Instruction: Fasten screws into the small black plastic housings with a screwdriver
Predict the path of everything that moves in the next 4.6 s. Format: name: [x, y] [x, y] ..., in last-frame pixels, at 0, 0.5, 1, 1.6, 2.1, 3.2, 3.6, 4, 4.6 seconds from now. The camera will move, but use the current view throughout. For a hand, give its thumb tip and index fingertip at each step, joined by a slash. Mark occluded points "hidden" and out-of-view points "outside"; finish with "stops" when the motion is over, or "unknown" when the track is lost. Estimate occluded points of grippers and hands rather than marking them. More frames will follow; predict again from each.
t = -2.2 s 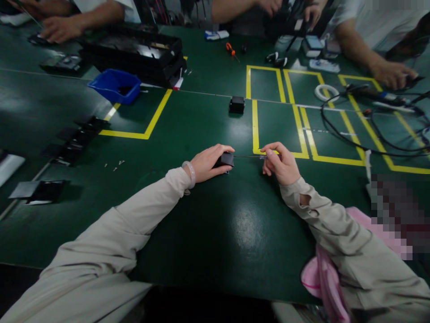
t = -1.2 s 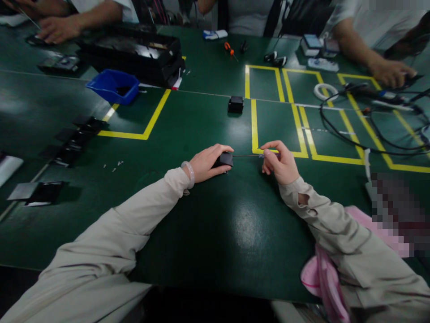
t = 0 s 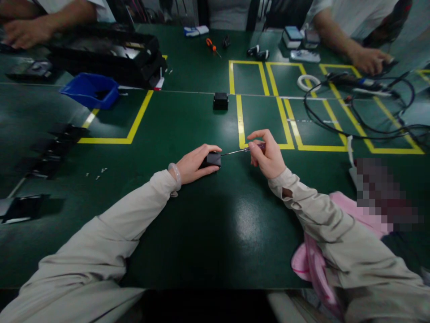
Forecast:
screwdriver with dark red handle: [245, 150] [246, 150] [246, 150] [234, 141] stops
right hand: [248, 142]/[250, 141] [249, 142]/[250, 142] [248, 143]/[249, 141] [230, 129]/[232, 132] [232, 134]/[231, 134] stops

